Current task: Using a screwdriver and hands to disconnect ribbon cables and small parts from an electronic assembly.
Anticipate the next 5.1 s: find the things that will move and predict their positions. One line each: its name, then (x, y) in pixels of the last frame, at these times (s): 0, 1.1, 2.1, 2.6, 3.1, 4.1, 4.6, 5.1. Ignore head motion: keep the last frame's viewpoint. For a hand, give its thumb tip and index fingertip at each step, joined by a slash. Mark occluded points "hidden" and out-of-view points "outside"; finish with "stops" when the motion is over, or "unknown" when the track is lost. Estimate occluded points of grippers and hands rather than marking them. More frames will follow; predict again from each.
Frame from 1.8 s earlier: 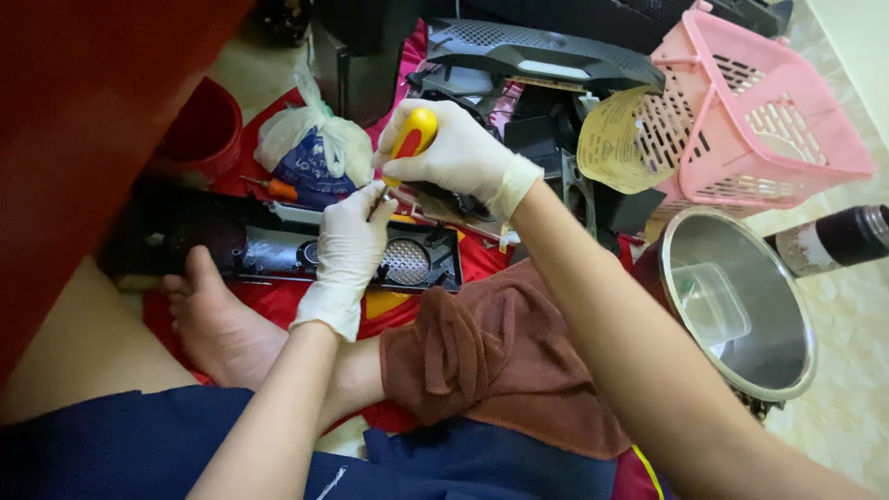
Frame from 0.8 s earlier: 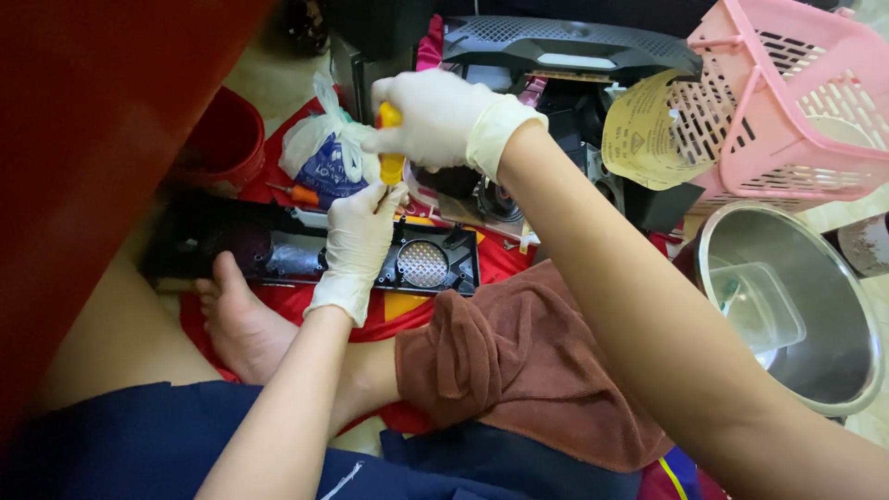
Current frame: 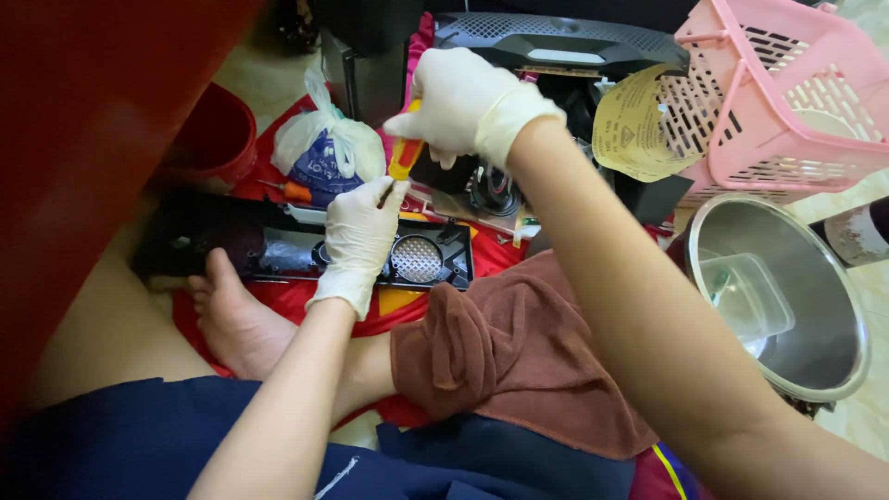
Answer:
left hand: (402, 186)/(393, 182) (404, 189)/(391, 185) (403, 188)/(387, 155) (399, 185)/(396, 153) (399, 189)/(402, 148) (406, 187)/(393, 151) (417, 190)/(401, 159) (401, 186)/(393, 154)
right hand: (399, 125)/(441, 150) (378, 94)/(434, 138) (373, 123)/(404, 83) (413, 155)/(392, 122) (422, 135)/(401, 111) (394, 123)/(432, 119) (389, 130)/(426, 122) (383, 136)/(414, 121)

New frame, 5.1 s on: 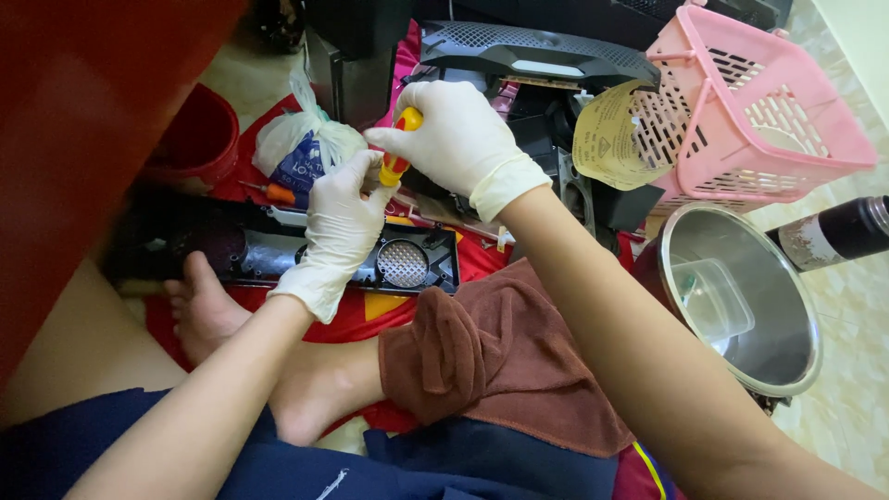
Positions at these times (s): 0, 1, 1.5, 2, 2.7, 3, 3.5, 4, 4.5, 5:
yellow and red screwdriver: (392, 169) (469, 195) (506, 199) (503, 198) (494, 199) (490, 201) (491, 202) (492, 209) (479, 217) (408, 217)
long black speaker panel with round grille: (288, 250) (298, 244) (306, 248) (305, 250) (309, 248) (302, 247) (303, 248) (298, 251) (298, 251) (280, 252)
left hand: (390, 189)/(383, 156) (348, 230)/(351, 200) (368, 226)/(377, 217) (363, 224)/(370, 214) (374, 218)/(377, 216) (367, 217)/(368, 217) (360, 213)/(363, 211) (299, 165)/(294, 150) (239, 184)/(239, 145) (258, 224)/(238, 193)
right hand: (376, 138)/(406, 124) (508, 192)/(515, 161) (555, 206)/(548, 194) (556, 207)/(548, 191) (546, 206)/(538, 191) (541, 207)/(534, 192) (545, 208)/(537, 193) (540, 210)/(534, 196) (537, 227)/(524, 209) (441, 170)/(437, 163)

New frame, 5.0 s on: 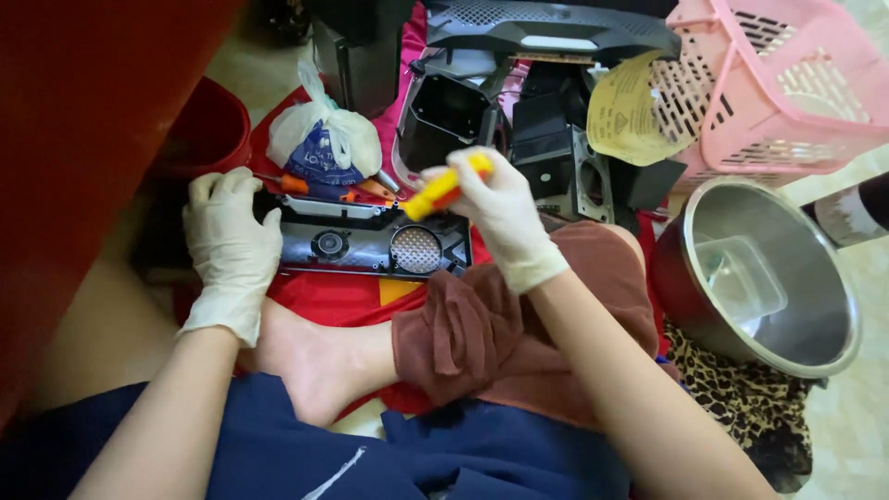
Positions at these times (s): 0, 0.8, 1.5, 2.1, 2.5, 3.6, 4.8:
yellow and red screwdriver: (422, 203) (340, 148) (310, 132) (278, 138) (287, 134) (288, 162) (283, 150)
long black speaker panel with round grille: (306, 240) (323, 242) (324, 239) (314, 238) (319, 244) (314, 239) (315, 237)
left hand: (284, 215)/(265, 185) (306, 220)/(296, 186) (299, 221)/(291, 185) (311, 183)/(300, 160) (308, 179)/(306, 164) (311, 181)/(310, 178) (312, 173)/(304, 177)
right hand: (453, 154)/(450, 148) (345, 117)/(360, 99) (288, 95)/(315, 57) (282, 124)/(254, 100) (263, 88)/(305, 102) (281, 150)/(265, 126) (238, 100)/(277, 92)

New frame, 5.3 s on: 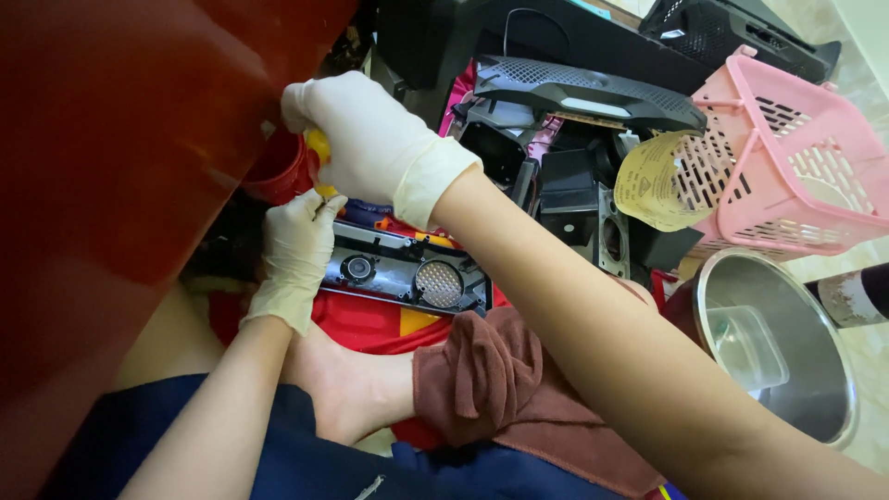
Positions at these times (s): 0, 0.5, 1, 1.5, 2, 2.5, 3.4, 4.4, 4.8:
yellow and red screwdriver: (324, 174) (329, 176) (333, 179) (338, 175) (331, 172) (353, 207) (503, 264) (512, 255) (509, 253)
left hand: (339, 202)/(329, 206) (338, 202)/(334, 195) (337, 204)/(333, 199) (337, 205)/(333, 191) (330, 209)/(330, 197) (359, 231)/(345, 209) (325, 228)/(322, 221) (335, 220)/(323, 225) (335, 217)/(341, 207)
right hand: (329, 169)/(300, 128) (344, 165)/(326, 143) (337, 174)/(321, 140) (331, 170)/(334, 123) (324, 179)/(330, 139) (344, 179)/(377, 142) (536, 257)/(531, 255) (552, 257)/(542, 249) (549, 254)/(539, 247)

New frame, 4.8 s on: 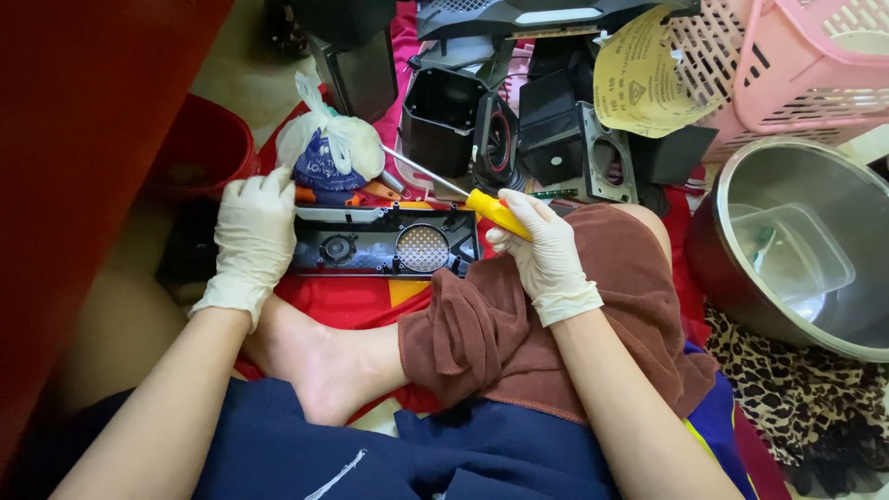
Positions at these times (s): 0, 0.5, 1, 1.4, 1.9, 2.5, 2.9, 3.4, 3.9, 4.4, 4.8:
left hand: (293, 197)/(295, 186) (278, 185)/(286, 183) (272, 196)/(272, 183) (284, 208)/(284, 202) (290, 205)/(288, 205) (276, 192)/(279, 183) (284, 205)/(284, 178) (272, 196)/(280, 179) (293, 209)/(285, 198) (283, 207)/(286, 206) (288, 212)/(291, 202)
right hand: (514, 193)/(509, 187) (511, 195)/(507, 188) (512, 195)/(507, 186) (511, 199)/(505, 190) (509, 198)/(502, 190) (508, 197)/(501, 190) (497, 203)/(494, 195) (493, 201)/(490, 194) (499, 200)/(494, 193) stops

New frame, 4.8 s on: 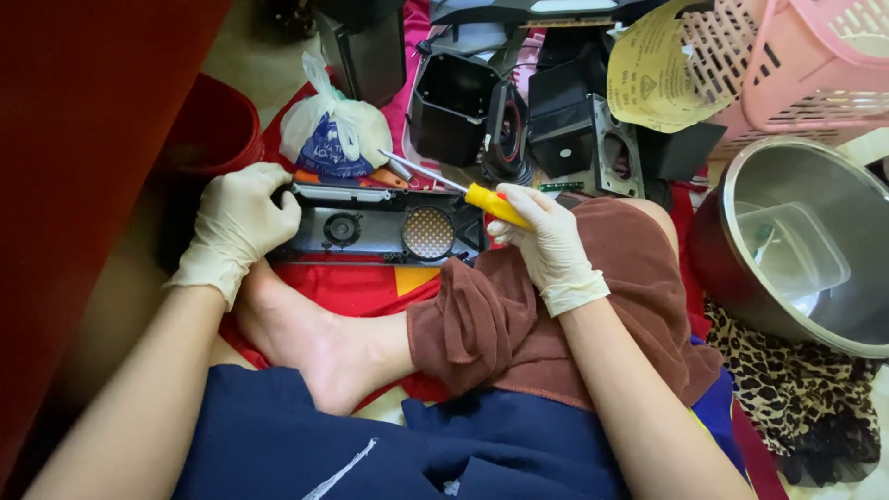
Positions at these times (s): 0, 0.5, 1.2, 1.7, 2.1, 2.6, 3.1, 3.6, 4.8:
yellow and red screwdriver: (474, 194) (472, 193) (474, 192) (475, 194) (476, 193) (458, 192) (351, 168) (324, 153) (301, 150)
left hand: (290, 196)/(293, 185) (290, 184)/(288, 192) (295, 193)/(293, 183) (296, 191)/(292, 188) (297, 193)/(298, 180) (300, 196)/(296, 176) (307, 208)/(298, 187) stops
right hand: (511, 189)/(504, 184) (510, 187)/(503, 181) (514, 187)/(509, 181) (513, 188)/(507, 181) (514, 187)/(507, 181) (484, 198)/(493, 181) (367, 156)/(383, 146) (320, 109)/(344, 105) (290, 117)/(308, 107)

